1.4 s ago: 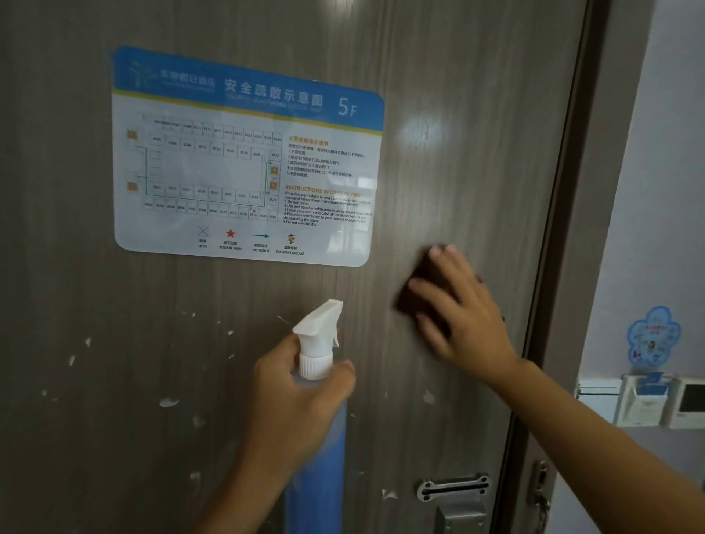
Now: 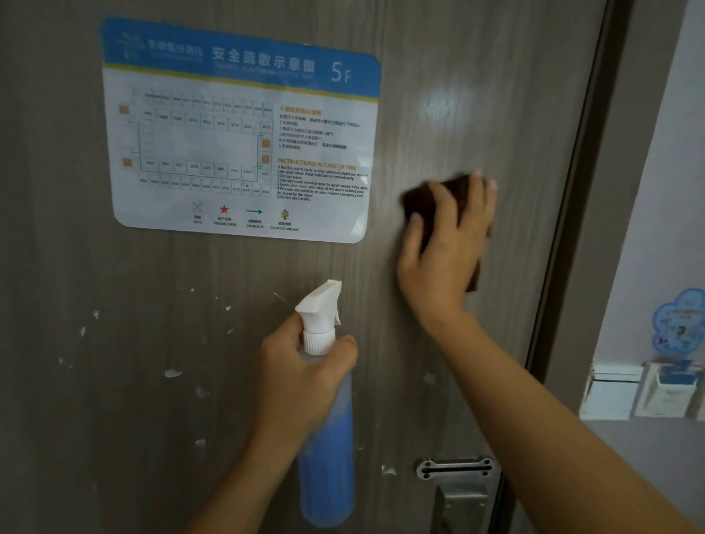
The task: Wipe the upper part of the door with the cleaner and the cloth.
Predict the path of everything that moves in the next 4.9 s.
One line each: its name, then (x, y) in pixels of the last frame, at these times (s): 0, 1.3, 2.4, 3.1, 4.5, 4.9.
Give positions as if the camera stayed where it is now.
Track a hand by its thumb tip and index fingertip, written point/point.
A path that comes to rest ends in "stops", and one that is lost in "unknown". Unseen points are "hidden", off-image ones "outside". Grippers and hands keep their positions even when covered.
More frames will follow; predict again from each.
blue spray bottle: (325, 407) (342, 392) (360, 431) (405, 516) (436, 510) (394, 516)
dark brown cloth: (444, 224) (431, 200) (485, 297) (480, 315) (479, 321) (438, 389)
left hand: (348, 341)/(333, 346) (363, 333)/(350, 328) (379, 367)/(359, 373) (434, 450)/(400, 447) (451, 450)/(434, 450) (414, 452)/(392, 441)
right hand: (418, 214)/(433, 186) (398, 211)/(402, 177) (460, 306)/(471, 274) (460, 331)/(470, 293) (464, 338)/(470, 301) (407, 390)/(424, 355)

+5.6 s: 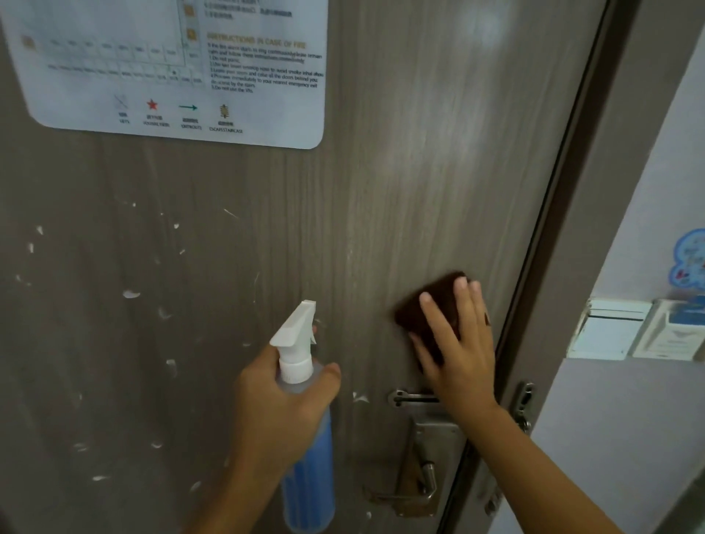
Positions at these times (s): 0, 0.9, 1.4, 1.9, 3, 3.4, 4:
blue spray bottle: (304, 421) (265, 419) (266, 408) (264, 407) (290, 380) (284, 372) (227, 365)
dark brown cloth: (441, 317) (380, 244) (385, 220) (387, 212) (460, 255) (405, 182) (421, 205)
left hand: (332, 368)/(316, 360) (290, 365)/(274, 356) (290, 348)/(272, 349) (291, 345)/(272, 349) (314, 321)/(298, 321) (310, 310)/(292, 306) (248, 296)/(234, 288)
right hand: (415, 322)/(430, 290) (352, 262)/(351, 226) (354, 226)/(356, 193) (360, 221)/(361, 188) (430, 264)/(449, 225) (374, 184)/(394, 144) (392, 196)/(415, 162)

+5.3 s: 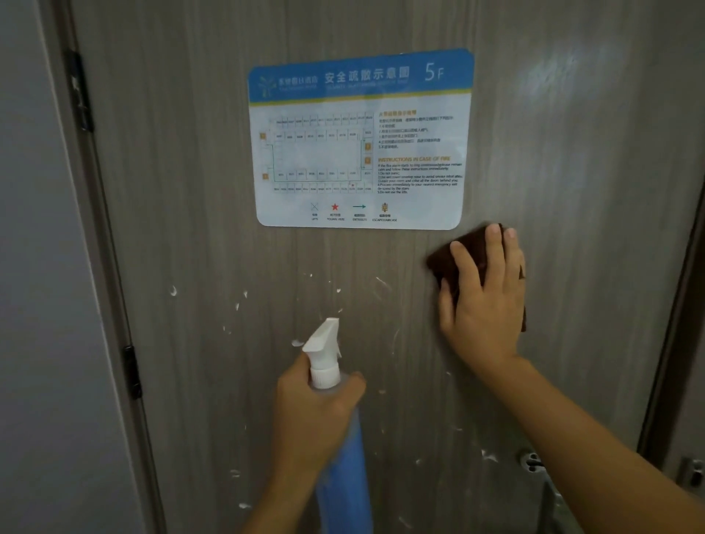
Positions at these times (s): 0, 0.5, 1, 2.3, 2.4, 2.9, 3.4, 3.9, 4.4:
blue spray bottle: (336, 435) (315, 404) (331, 419) (235, 380) (239, 381) (234, 371) (216, 364) (216, 368) (242, 380)
dark brown cloth: (479, 272) (452, 275) (453, 274) (357, 290) (356, 307) (319, 291) (330, 274) (346, 276) (432, 296)
left hand: (358, 376)/(342, 376) (336, 355)/(322, 351) (348, 365)/(335, 360) (268, 343)/(262, 337) (270, 342)/(267, 333) (261, 329)/(259, 321) (242, 324)/(240, 316) (240, 328)/(236, 331) (269, 337)/(260, 340)
right hand: (451, 272)/(464, 242) (426, 272)/(441, 241) (426, 272)/(442, 240) (336, 297)/(343, 264) (348, 321)/(343, 288) (297, 295)/(299, 264) (309, 270)/(318, 244) (326, 262)/(342, 237) (410, 287)/(428, 263)

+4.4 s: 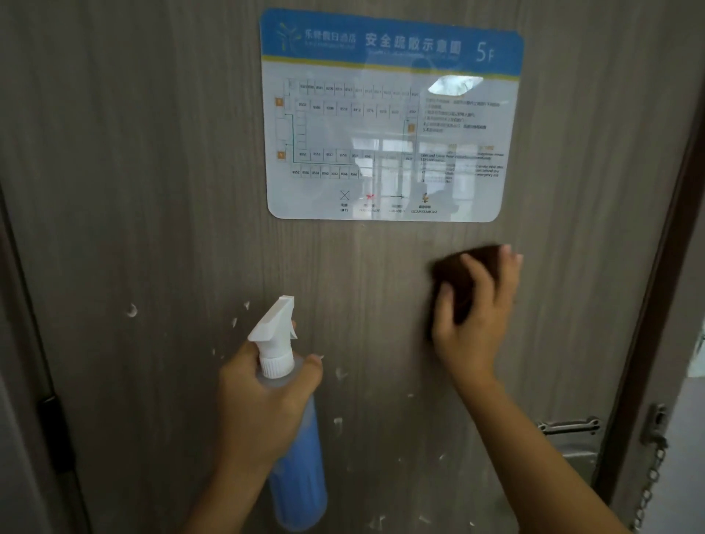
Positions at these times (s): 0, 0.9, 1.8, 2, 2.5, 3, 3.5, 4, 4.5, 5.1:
blue spray bottle: (289, 418) (276, 426) (252, 447) (264, 442) (268, 440) (288, 437) (313, 415) (322, 410) (318, 417) (310, 412)
dark brown cloth: (471, 291) (412, 282) (424, 286) (424, 288) (448, 284) (437, 273) (474, 275) (472, 284) (487, 275) (409, 285)
left hand: (316, 358)/(296, 363) (305, 362)/(283, 368) (285, 380)/(267, 381) (295, 375)/(277, 376) (300, 374)/(282, 376) (323, 375)/(300, 375) (340, 353)/(322, 357) (352, 351)/(330, 350) (344, 359)/(324, 367) (336, 353)/(319, 350)
right hand: (445, 283)/(463, 257) (381, 271)/(408, 235) (407, 293)/(428, 252) (437, 269)/(444, 253) (463, 273)/(494, 234) (410, 283)/(438, 233) (449, 271)/(475, 236) (445, 279)/(469, 249) (455, 266)/(488, 241) (383, 283)/(405, 251)

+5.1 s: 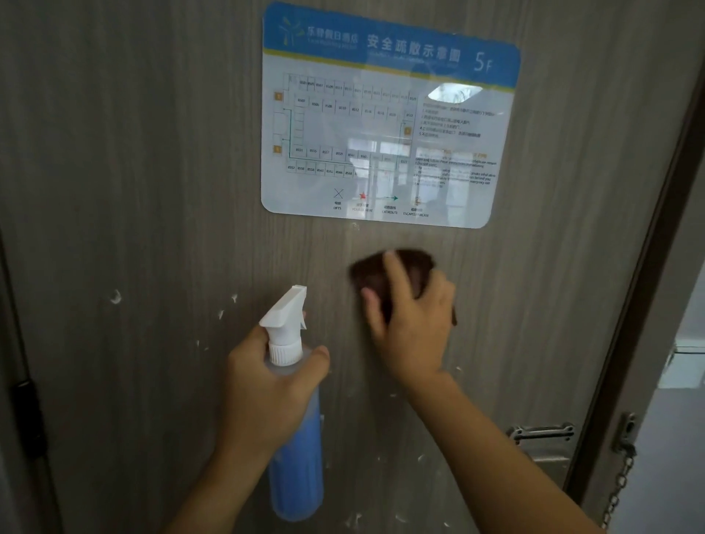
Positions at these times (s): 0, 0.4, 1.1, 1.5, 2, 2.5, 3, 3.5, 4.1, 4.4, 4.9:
blue spray bottle: (292, 406) (258, 443) (208, 453) (186, 456) (142, 464) (86, 447) (150, 461) (135, 457) (55, 475) (50, 473) outside
dark brown cloth: (398, 286) (423, 266) (330, 287) (332, 285) (312, 250) (298, 248) (297, 248) (297, 250) (260, 260) (217, 343) (153, 283)
left hand: (321, 349)/(304, 345) (290, 379)/(272, 377) (238, 389)/(220, 392) (223, 396)/(202, 395) (175, 399)/(155, 400) (116, 384)/(97, 390) (196, 405)/(181, 395) (179, 397)/(166, 397) (105, 406)/(85, 411) (97, 401)/(84, 402) (32, 389)/(29, 392)
right hand: (372, 283)/(395, 252) (394, 254)/(421, 230) (309, 286)/(324, 255) (308, 286)/(325, 254) (286, 254)/(308, 223) (270, 249)/(293, 220) (273, 252)/(295, 219) (272, 255)/(291, 224) (237, 266)/(246, 235) (196, 351)/(202, 319) (119, 294)/(128, 264)

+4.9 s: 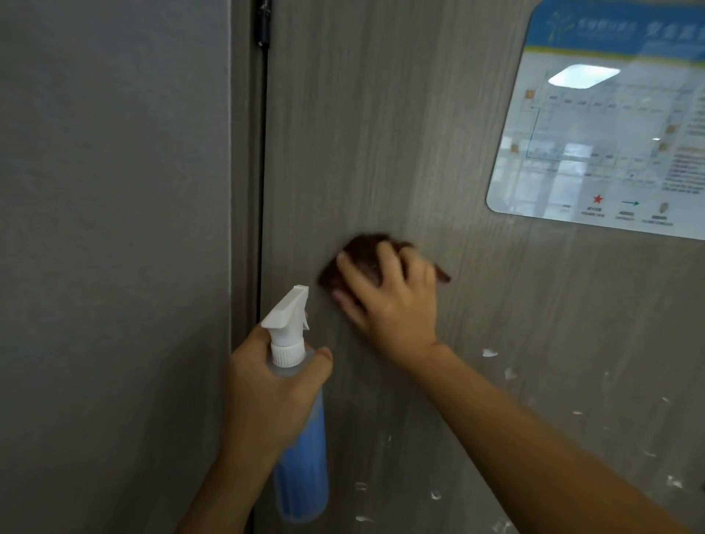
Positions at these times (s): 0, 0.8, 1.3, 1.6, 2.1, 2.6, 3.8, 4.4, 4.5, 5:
blue spray bottle: (295, 407) (277, 407) (266, 408) (261, 412) (259, 409) (251, 405) (308, 409) (295, 413) (291, 414) (259, 436)
dark brown cloth: (371, 270) (359, 307) (329, 301) (368, 202) (336, 334) (320, 242) (432, 243) (404, 248) (383, 275) (331, 262)
left hand: (325, 352)/(307, 352) (307, 349)/(289, 352) (291, 351)/(273, 348) (289, 352)/(268, 357) (283, 347)/(265, 354) (275, 344)/(258, 344) (330, 351)/(314, 361) (324, 353)/(303, 359) (317, 355)/(298, 356) (286, 376)/(267, 371)
right hand: (344, 277)/(353, 251) (341, 316)/(348, 287) (312, 311)/(313, 275) (345, 207)/(368, 171) (320, 347)/(315, 322) (303, 254)/(311, 225) (409, 251)/(432, 206) (386, 276)/(389, 227) (365, 304)/(357, 261) (313, 281)/(311, 244)

